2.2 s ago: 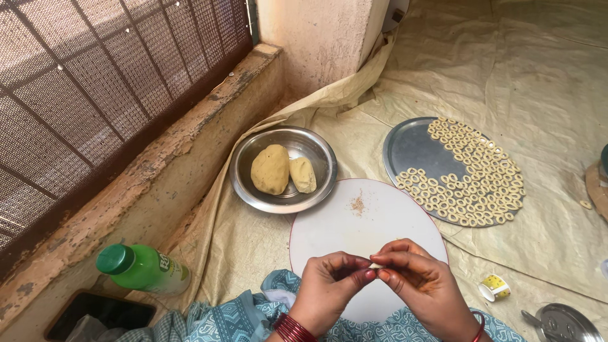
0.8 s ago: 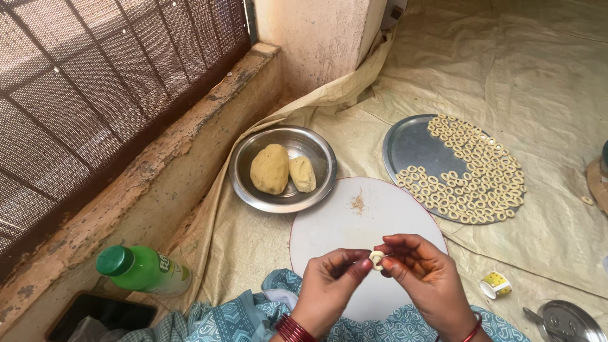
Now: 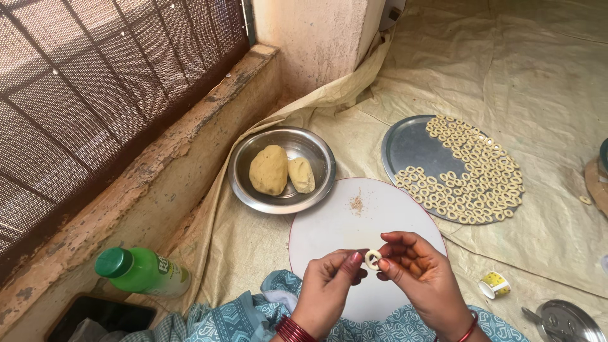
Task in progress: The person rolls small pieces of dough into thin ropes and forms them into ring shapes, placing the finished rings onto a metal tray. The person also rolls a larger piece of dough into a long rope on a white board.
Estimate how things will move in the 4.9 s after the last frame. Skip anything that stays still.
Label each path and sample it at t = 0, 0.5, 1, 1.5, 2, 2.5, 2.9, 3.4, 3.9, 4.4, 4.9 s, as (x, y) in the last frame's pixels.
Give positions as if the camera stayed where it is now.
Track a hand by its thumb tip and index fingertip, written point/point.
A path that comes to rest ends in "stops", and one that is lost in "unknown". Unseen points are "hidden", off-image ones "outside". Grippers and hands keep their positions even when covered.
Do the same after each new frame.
small dough ring: (373, 259) (379, 263) (541, 224) (524, 256) (594, 289) outside outside outside (585, 281) (514, 246) (474, 183)
left hand: (360, 256)/(371, 259) (363, 260)/(370, 262) (340, 245)/(348, 247) (336, 255)/(334, 253) (334, 301)/(331, 295) outside/(329, 333) outside/(324, 341) (312, 335)/(306, 331) (305, 299)/(298, 293) (300, 271)/(292, 259) (321, 246)/(312, 224)
right hand: (386, 264)/(384, 238) (386, 264)/(383, 238) (522, 227)/(531, 206) (478, 223)/(483, 221) (507, 227)/(507, 226) (520, 228)/(514, 228) (540, 238)/(532, 236) (590, 258)/(589, 257) (516, 250)/(517, 249) (478, 252)/(481, 247) (457, 243)/(461, 236)

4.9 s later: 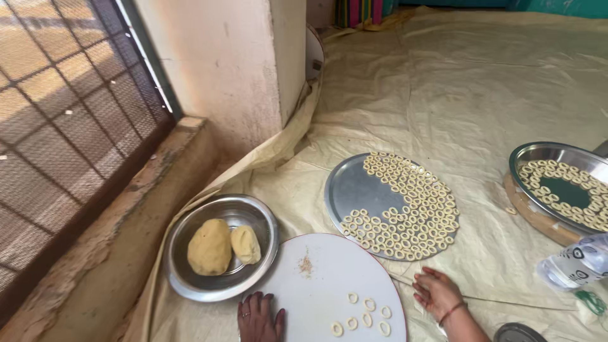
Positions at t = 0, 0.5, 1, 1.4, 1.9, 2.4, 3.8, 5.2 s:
round metal tray of dough rings: (392, 205) (392, 205) (392, 205) (392, 205) (392, 205) (403, 197) (415, 196) (395, 204)
small dough ring: (407, 237) (390, 202) (379, 202) (409, 220) stops
right hand: (418, 275)/(422, 265) (391, 204)/(395, 196) (383, 204)/(381, 194) (399, 226)/(400, 219) (390, 250)/(393, 250) (396, 252)/(394, 252) (356, 223)/(358, 214) (375, 290)/(370, 283)

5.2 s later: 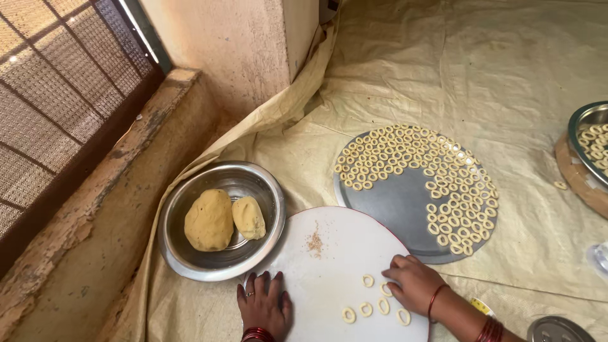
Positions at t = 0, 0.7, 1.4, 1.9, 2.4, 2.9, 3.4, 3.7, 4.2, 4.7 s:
small dough ring: (387, 289) (405, 247) (433, 232) stops
small dough ring: (408, 293) (408, 293) (408, 293) (408, 293) (410, 287) (443, 215) (447, 194) hidden hidden hidden
small dough ring: (368, 280) (368, 280) (368, 280) (368, 280) (368, 280) (368, 280) (368, 280) (368, 280) (372, 274) (458, 190)
right hand: (390, 281)/(385, 272) (409, 250)/(409, 245) (440, 231)/(441, 228) (421, 259)/(418, 253) (415, 289)/(403, 280) (444, 220)/(441, 213) (445, 196)/(452, 194) (428, 192)/(430, 189) (377, 273)/(374, 266) (456, 191)/(465, 188)

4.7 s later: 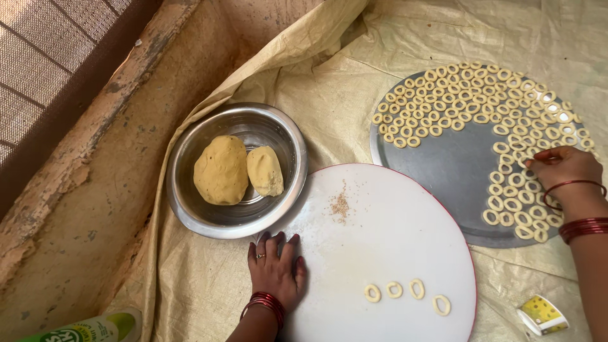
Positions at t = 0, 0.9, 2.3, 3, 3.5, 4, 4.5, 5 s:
small dough ring: (442, 305) (442, 305) (503, 220) (503, 217) (495, 228) stops
small dough ring: (417, 289) (417, 289) (417, 289) (417, 289) (417, 289) (418, 290) (516, 230) (510, 234)
right hand: (525, 165)/(539, 162) (481, 213)/(475, 203) (509, 222)/(510, 217) (504, 228)/(508, 221) (498, 237)/(502, 234) (422, 292)/(414, 279) (516, 240)/(523, 234) (511, 249)/(516, 241)

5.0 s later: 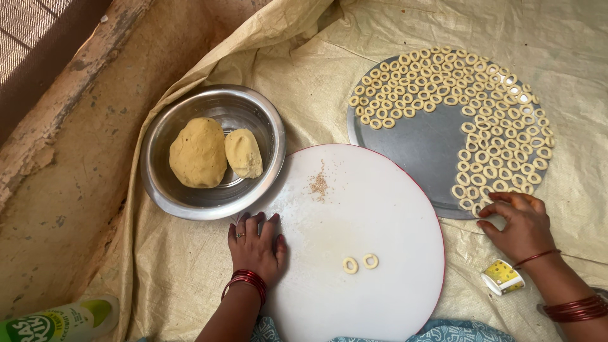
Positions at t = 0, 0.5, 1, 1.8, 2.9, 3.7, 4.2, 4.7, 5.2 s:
small dough ring: (371, 260) (371, 260) (382, 249) (465, 212) hidden (462, 213) stops
small dough ring: (351, 265) (351, 265) (351, 265) (351, 265) (422, 196) (452, 200) stops
left hand: (279, 239)/(273, 216) (279, 239)/(273, 216) (280, 239)/(274, 216) (280, 239)/(274, 216) (279, 240)/(273, 217) (280, 241)/(275, 218) (280, 240)/(274, 218) (280, 244)/(273, 220) (286, 250)/(278, 230)
right hand: (480, 224)/(484, 216) (405, 249)/(402, 234) (392, 252)/(393, 244) (472, 213)/(474, 209) (423, 204)/(428, 196) (460, 198)/(451, 195) (399, 276)/(391, 232) (388, 330)/(369, 250) (380, 340)/(372, 250)

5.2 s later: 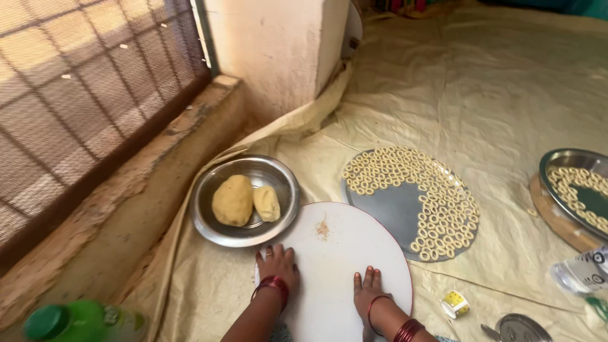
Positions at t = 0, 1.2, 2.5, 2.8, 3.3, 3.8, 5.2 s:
left hand: (295, 267)/(288, 253) (278, 323)/(280, 316) outside (243, 328)/(242, 317) (206, 311)/(205, 297) outside/(231, 340) (259, 303)/(256, 288)
right hand: outside/(359, 273) outside/(364, 291) (365, 331)/(341, 301) (365, 330)/(339, 303) (362, 331)/(338, 304) (365, 335)/(340, 302) (414, 274)/(419, 278)

